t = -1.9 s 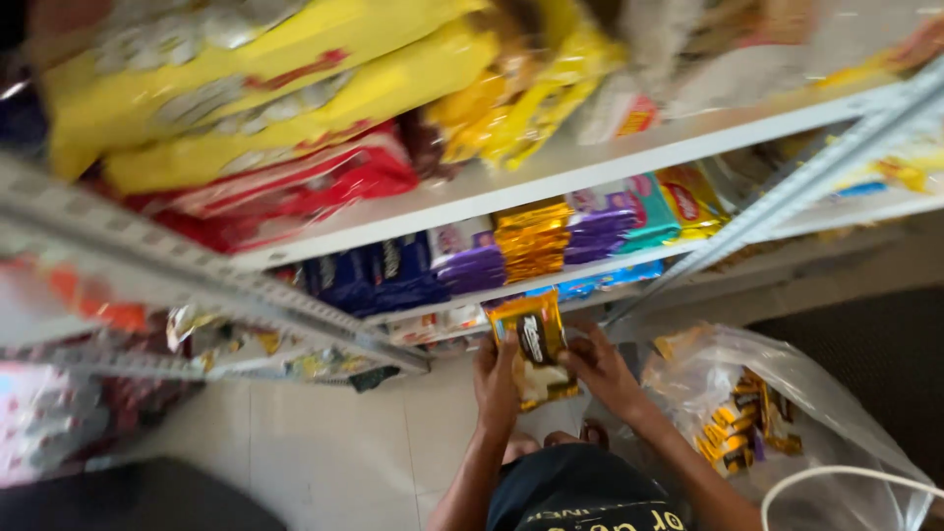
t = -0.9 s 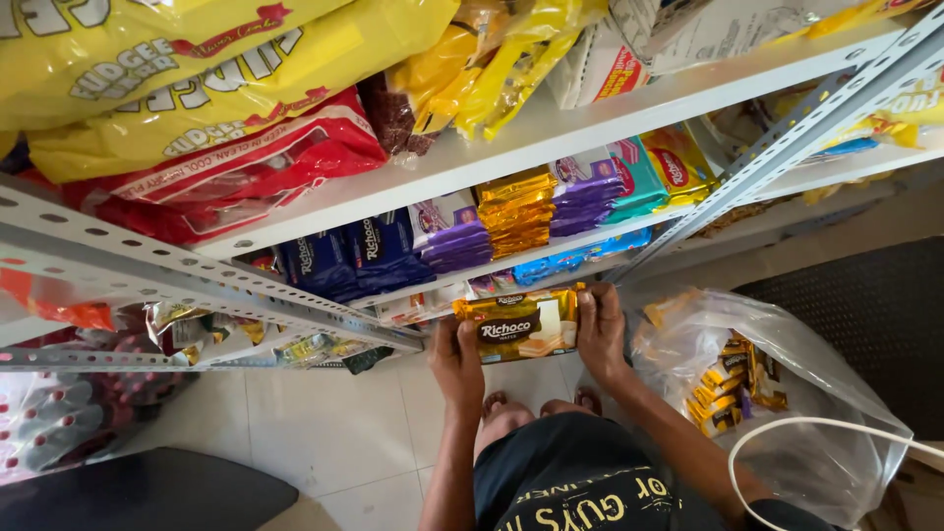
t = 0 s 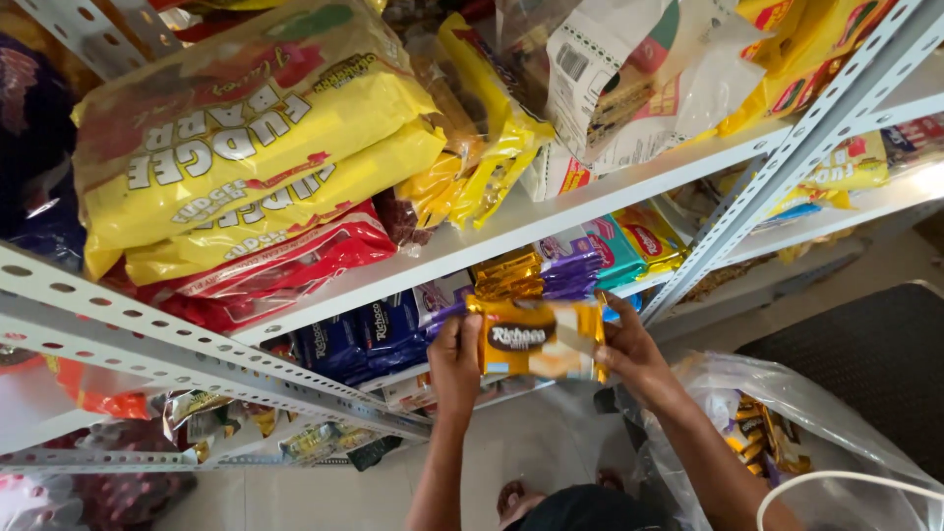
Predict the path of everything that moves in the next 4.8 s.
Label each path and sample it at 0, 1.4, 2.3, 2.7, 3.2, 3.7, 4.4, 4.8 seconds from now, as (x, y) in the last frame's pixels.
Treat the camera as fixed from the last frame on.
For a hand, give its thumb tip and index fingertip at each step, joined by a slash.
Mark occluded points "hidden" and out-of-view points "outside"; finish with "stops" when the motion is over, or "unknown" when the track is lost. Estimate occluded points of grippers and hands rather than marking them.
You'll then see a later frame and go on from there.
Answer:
gold Richoco wafer packs: (537, 338) (510, 268) (511, 267) (511, 271) (509, 267) (484, 277) stops
left hand: (479, 321)/(483, 338) (493, 290)/(476, 264) (493, 284)/(472, 264) (493, 285)/(471, 265) (488, 286)/(469, 271) (469, 329)/(461, 314) (570, 411)/(572, 404) (574, 419)/(578, 414)
right hand: (596, 350)/(596, 294) (524, 208)/(525, 199) (519, 225)/(519, 206) (516, 228)/(516, 211) (528, 225)/(526, 214) (613, 325)/(602, 320) (667, 431)/(671, 420) (650, 379)/(666, 368)

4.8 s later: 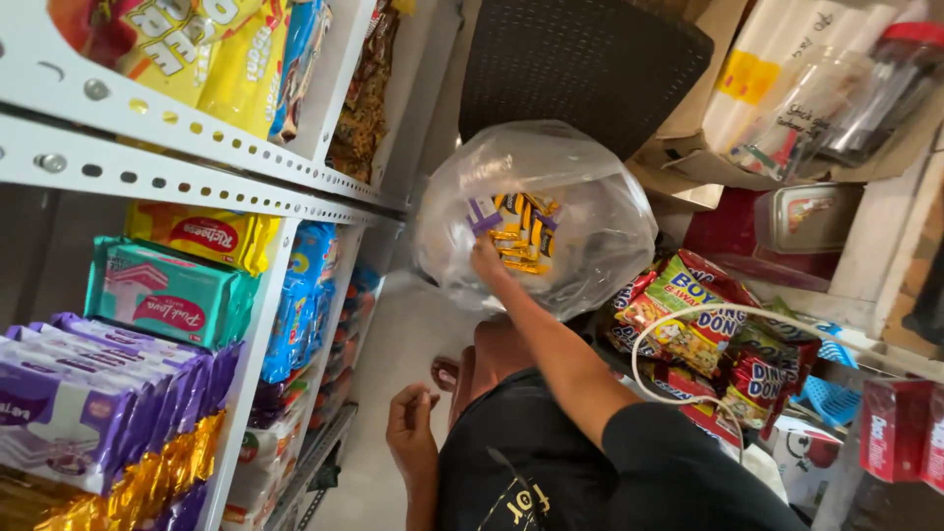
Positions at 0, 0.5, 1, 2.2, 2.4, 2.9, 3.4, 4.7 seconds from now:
purple wafer pack: (484, 215) (491, 240) (497, 262) (385, 421) (377, 425) (386, 445) (316, 480) (333, 529)
left hand: (422, 396)/(422, 386) (439, 411)/(439, 401) (442, 441)/(439, 431) (366, 419)/(400, 381) (348, 439)/(368, 402) (334, 500)/(333, 483) outside/(304, 521) outside/(299, 527)
right hand: (469, 247)/(472, 223) (461, 220)/(456, 217) (498, 250)/(497, 254) (456, 464)/(440, 453) (416, 417)/(405, 391) (418, 397)/(406, 377) (367, 435)/(361, 415) (315, 468)/(324, 464)

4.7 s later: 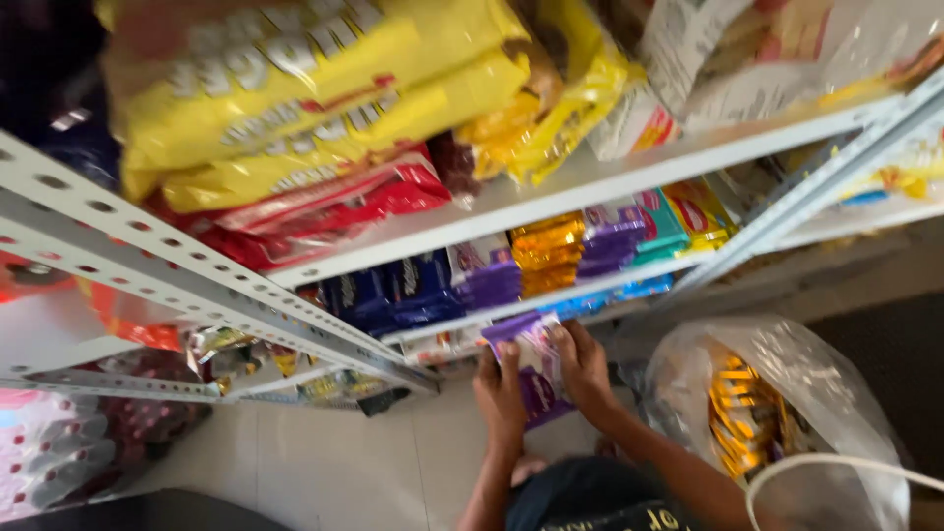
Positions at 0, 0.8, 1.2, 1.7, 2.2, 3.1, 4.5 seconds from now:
purple wafer pack: (533, 367) (464, 254) (475, 255) (481, 252) (486, 250) (480, 249) hidden
left hand: (507, 346)/(511, 344) (421, 237)/(414, 229) (439, 231)/(442, 238) (444, 229)/(447, 236) (451, 235)/(439, 235) (448, 242)/(433, 232) (480, 396)/(473, 389)
right hand: (560, 329)/(552, 334) (548, 402)/(542, 403) (543, 413)/(541, 412) (540, 418)/(537, 416) (539, 425)/(535, 421) (540, 427)/(540, 422) (668, 427)/(672, 421)

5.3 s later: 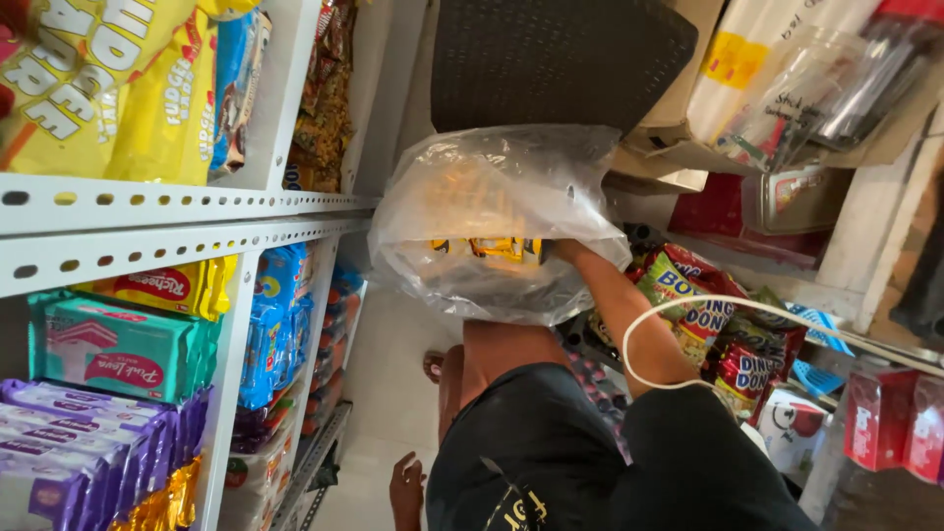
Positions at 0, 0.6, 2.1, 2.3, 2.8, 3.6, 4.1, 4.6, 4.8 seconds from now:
gold Richoco wafer pack: hidden (528, 215) (362, 456) (344, 476) (327, 517) outside outside (213, 476) (166, 461)
left hand: (418, 456)/(413, 448) (432, 459)/(425, 450) (320, 497)/(327, 483) outside outside outside outside outside outside
right hand: (519, 254)/(527, 246) (511, 217)/(521, 227) (432, 440)/(416, 418) (380, 448)/(366, 423) (353, 460)/(350, 449) outside outside/(303, 518) (203, 458)/(193, 413) (124, 429)/(105, 396)

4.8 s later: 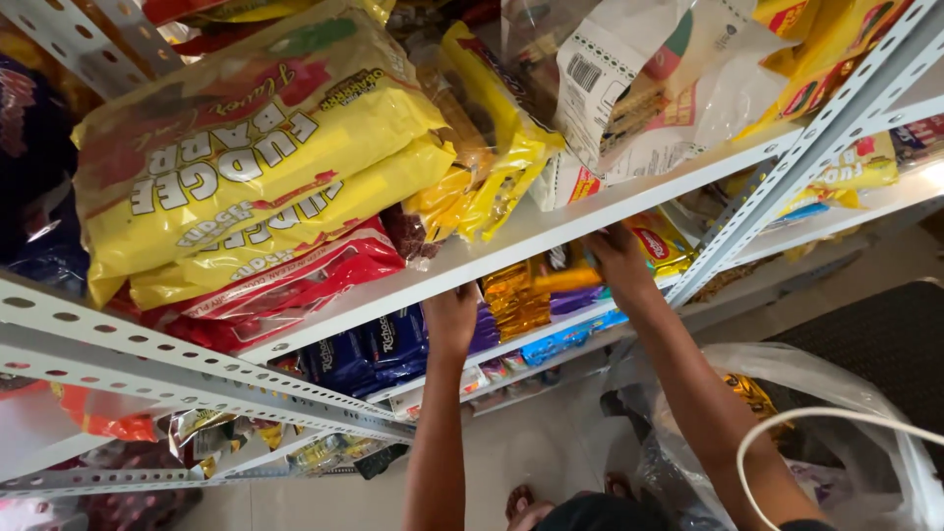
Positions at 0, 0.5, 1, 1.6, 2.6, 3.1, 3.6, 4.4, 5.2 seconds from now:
gold Richoco wafer pack: (565, 265) (515, 269) stops
left hand: (471, 273)/(462, 269) (483, 267)/(469, 260) (466, 286)/(464, 270) (464, 283)/(462, 272) (470, 278)/(458, 268) (467, 278)/(456, 269) (465, 275)/(457, 270) (459, 280)/(443, 264) (405, 297)/(398, 290)
right hand: (587, 234)/(583, 217) (541, 232)/(540, 223) (533, 232)/(535, 220) (536, 239)/(536, 219) (535, 240)/(535, 230) (540, 244)/(538, 235) (537, 244)/(537, 231) (564, 239)/(561, 250) (662, 491)/(657, 481)

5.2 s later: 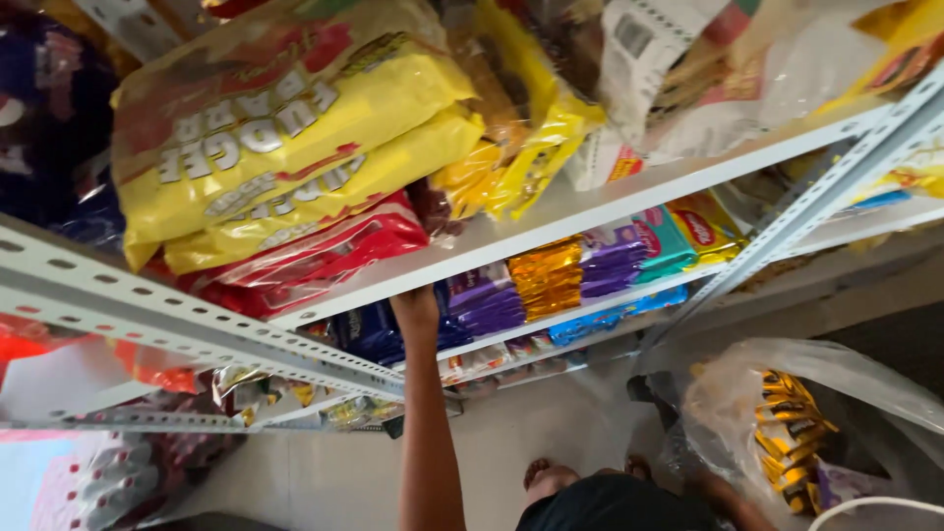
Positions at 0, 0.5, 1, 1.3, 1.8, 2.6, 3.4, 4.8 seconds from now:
clear plastic bag of snacks: (811, 435) (811, 435) (811, 435) (811, 435) (811, 435) (799, 417) (852, 417) (736, 419)
left hand: (428, 276)/(421, 269) (454, 285)/(449, 284) (538, 365)/(541, 360) (620, 425)/(625, 420) (566, 425)/(565, 416) (550, 452)/(547, 446) (538, 454)/(535, 449) (545, 486)/(544, 478)
right hand: (681, 487)/(676, 476) (635, 462)/(639, 458) (643, 484)/(653, 492) (656, 455)/(655, 454) (710, 429)/(731, 423) (642, 444)/(640, 439) (829, 443)/(824, 433) (697, 396)/(701, 375)

